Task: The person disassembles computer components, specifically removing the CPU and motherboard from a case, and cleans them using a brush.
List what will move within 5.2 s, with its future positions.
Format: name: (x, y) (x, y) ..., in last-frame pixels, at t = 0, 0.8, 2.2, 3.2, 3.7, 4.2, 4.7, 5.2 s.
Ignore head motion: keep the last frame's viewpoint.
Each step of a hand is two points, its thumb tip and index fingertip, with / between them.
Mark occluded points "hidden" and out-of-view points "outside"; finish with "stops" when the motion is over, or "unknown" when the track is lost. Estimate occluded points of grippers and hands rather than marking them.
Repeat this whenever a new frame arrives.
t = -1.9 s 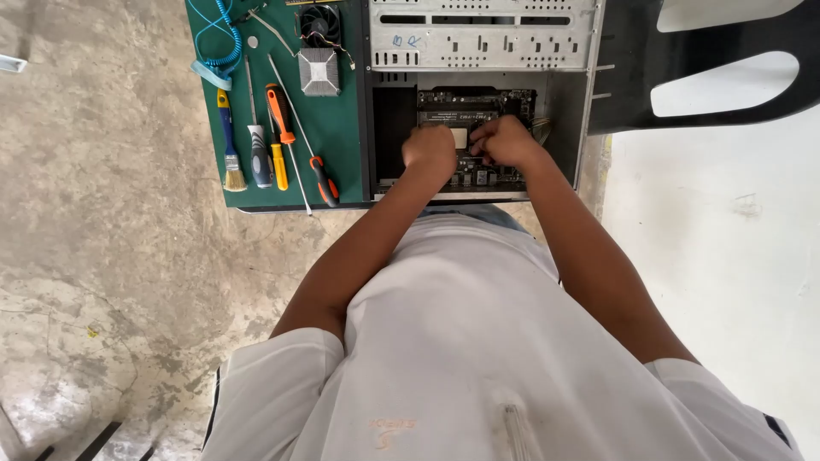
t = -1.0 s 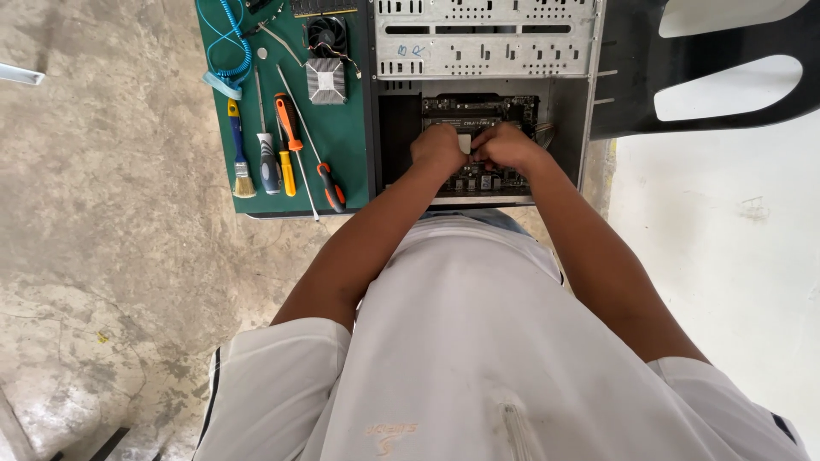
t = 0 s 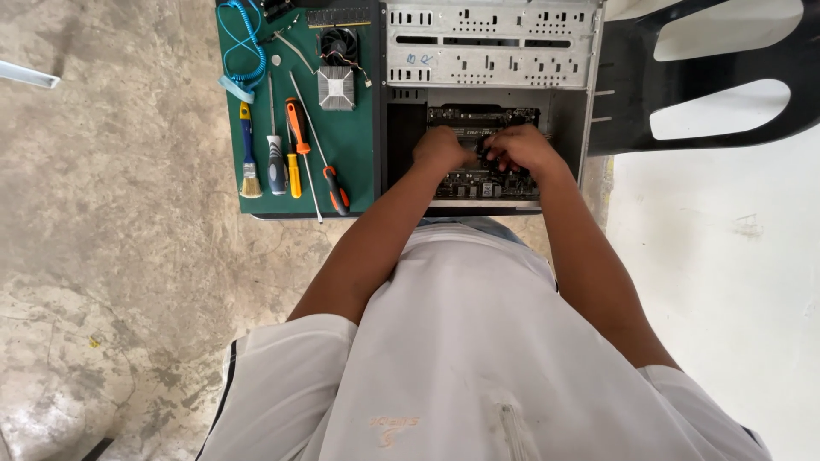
square CPU chip: (468, 149) (466, 129) (487, 206) (512, 248) (542, 261) (539, 243) (499, 195) (317, 122)
left hand: (476, 158)/(456, 163) (448, 133)/(479, 142) (449, 207)/(532, 202) (482, 278)/(537, 233) (529, 310)/(548, 243) (501, 265)/(562, 225) (475, 217)/(518, 175) (332, 128)/(314, 130)
right hand: (490, 140)/(486, 142) (468, 189)/(491, 103) (462, 246)/(489, 170) (497, 276)/(504, 209) (515, 281)/(515, 220) (514, 256)/(521, 196) (501, 232)/(523, 135) (606, 121)/(610, 121)

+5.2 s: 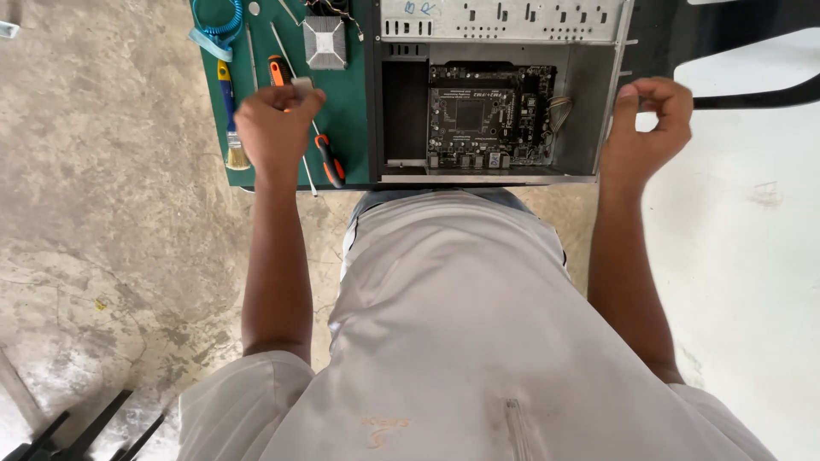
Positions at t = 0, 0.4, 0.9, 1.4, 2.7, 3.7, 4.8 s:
square CPU chip: (302, 87) (342, 99) (339, 92) stops
left hand: (320, 94)/(299, 96) (358, 104)/(332, 100) (354, 94)/(328, 100) (363, 107)/(330, 98) (449, 119)/(427, 107) (447, 124)/(433, 116) (438, 132)/(431, 131)
right hand: (632, 89)/(637, 90) (602, 97)/(617, 91) (595, 98)/(616, 89) (587, 97)/(614, 84) (535, 90)/(552, 76) (534, 94)/(538, 105) (537, 94)/(536, 110)

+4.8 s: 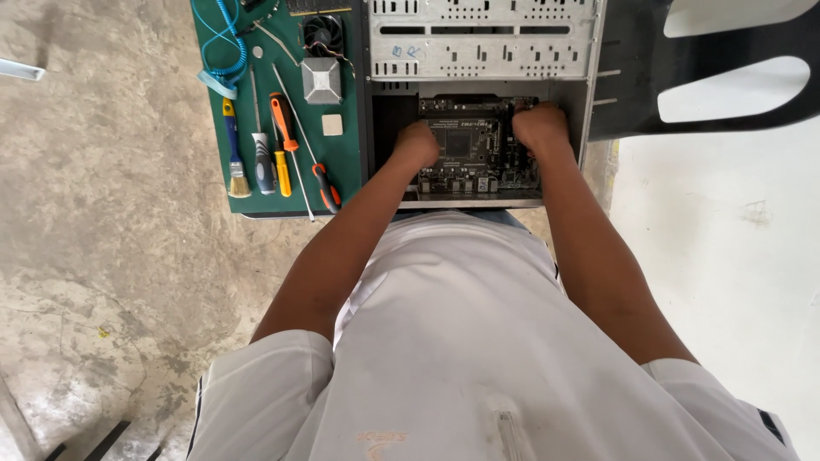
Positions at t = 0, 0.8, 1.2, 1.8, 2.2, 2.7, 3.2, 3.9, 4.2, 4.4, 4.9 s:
black motherboard: (478, 145) (477, 149) (477, 144) (478, 144) (476, 134) (477, 131) (470, 127) (481, 135) (492, 141) (484, 163) (489, 153)
left hand: (432, 158)/(426, 157) (428, 149)/(424, 157) (416, 148)/(428, 139) (413, 160)/(408, 149) (425, 147)/(412, 140) (429, 137)/(422, 137) (419, 129)/(417, 134) (417, 138)/(415, 151) (421, 149)/(418, 159) (418, 172)/(410, 179) (408, 125)/(382, 154)
right hand: (524, 122)/(524, 136) (519, 140)/(527, 146) (522, 138)/(527, 144) (524, 137)/(526, 147) (519, 126)/(527, 138) (519, 129)/(525, 137) (518, 126)/(527, 130) (527, 100)/(544, 109) (543, 106)/(560, 116) (543, 136)/(562, 144) (576, 118)/(610, 163)

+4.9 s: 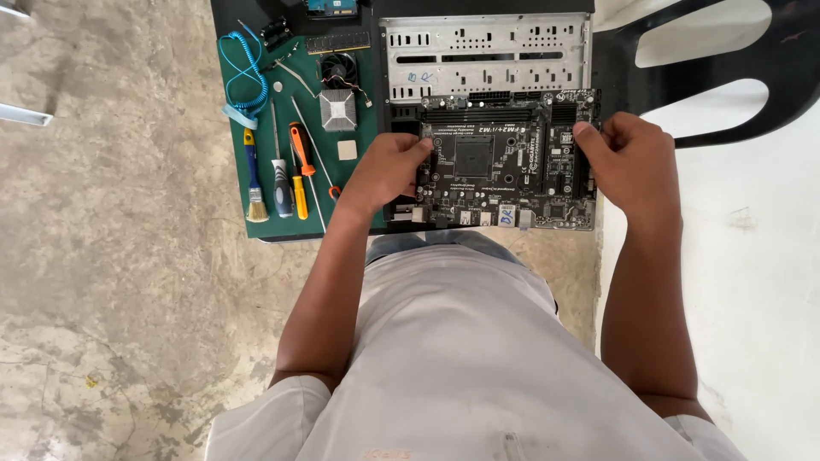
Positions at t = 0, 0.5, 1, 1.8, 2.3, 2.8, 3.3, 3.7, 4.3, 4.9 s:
black motherboard: (506, 160) (489, 155) (493, 158) (502, 110) (552, 17) outside outside outside outside outside
left hand: (431, 140)/(409, 166) (428, 119)/(390, 125) (465, 182)/(416, 145) (450, 111)/(411, 104) outside/(460, 7) outside outside outside outside outside
right hand: (581, 126)/(616, 161) (569, 132)/(594, 167) (560, 130)/(594, 168) (570, 107)/(596, 127) (636, 11)/(664, 31) outside outside outside outside outside

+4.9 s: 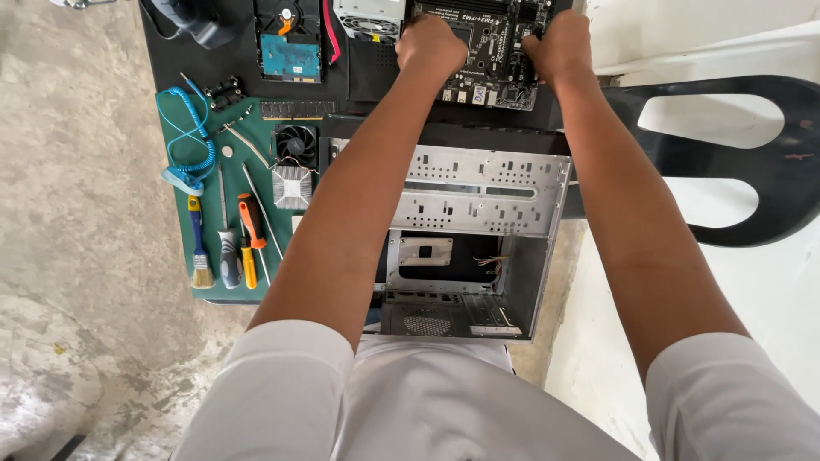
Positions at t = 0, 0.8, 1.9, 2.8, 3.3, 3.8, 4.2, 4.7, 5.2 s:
orange-handled screwdriver: (258, 241) (258, 241) (258, 241) (258, 241) (269, 224) (268, 227) (232, 272) (208, 295) (211, 308)
black and red-orange handled screwdriver: (281, 256) (281, 256) (281, 256) (281, 256) (288, 255) (273, 253) (214, 306) (188, 333) (169, 335)
left hand: (446, 55)/(445, 57) (467, 66)/(421, 11) (467, 70)/(442, 33) (281, 246)/(220, 233) (298, 256)/(269, 246) (280, 249)/(271, 243) (230, 303)/(233, 296) (219, 327)/(211, 314) (213, 335)/(192, 314)
right hand: (524, 39)/(546, 54) (528, 36)/(555, 45) (531, 38)/(550, 56) (572, 266)/(564, 270) (304, 328)/(303, 321) (283, 339)/(283, 340) (252, 350)/(263, 327) (244, 324)/(204, 299) (206, 304)/(218, 317)

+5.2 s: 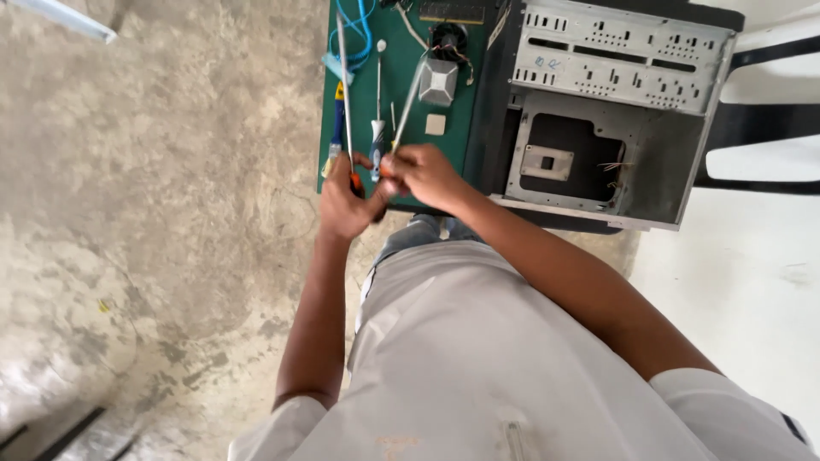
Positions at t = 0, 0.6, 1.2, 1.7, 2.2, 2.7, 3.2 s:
square CPU chip: (436, 124) (436, 124) (436, 124) (436, 124) (436, 124) (417, 116) (387, 40)
open metal computer case: (605, 109) (605, 109) (605, 109) (605, 118) (600, 117) (602, 116) (596, 125)
orange-handled screwdriver: (391, 160) (339, 145) (359, 125) (346, 113) stops
black and red-orange handled screwdriver: (354, 177) (327, 136) (342, 111) (334, 113) stops
left hand: (393, 183)/(370, 167) (346, 166)/(333, 146) (394, 134)/(341, 104) (389, 154)/(352, 113) (444, 132)/(405, 120) (429, 126)/(399, 129) (396, 52)/(373, 60)
right hand: (385, 158)/(389, 176) (489, 171)/(483, 160) (666, 173)/(707, 172) (676, 191)/(669, 204) (657, 180)/(664, 188) (662, 174)/(669, 182) (774, 94)/(771, 87)

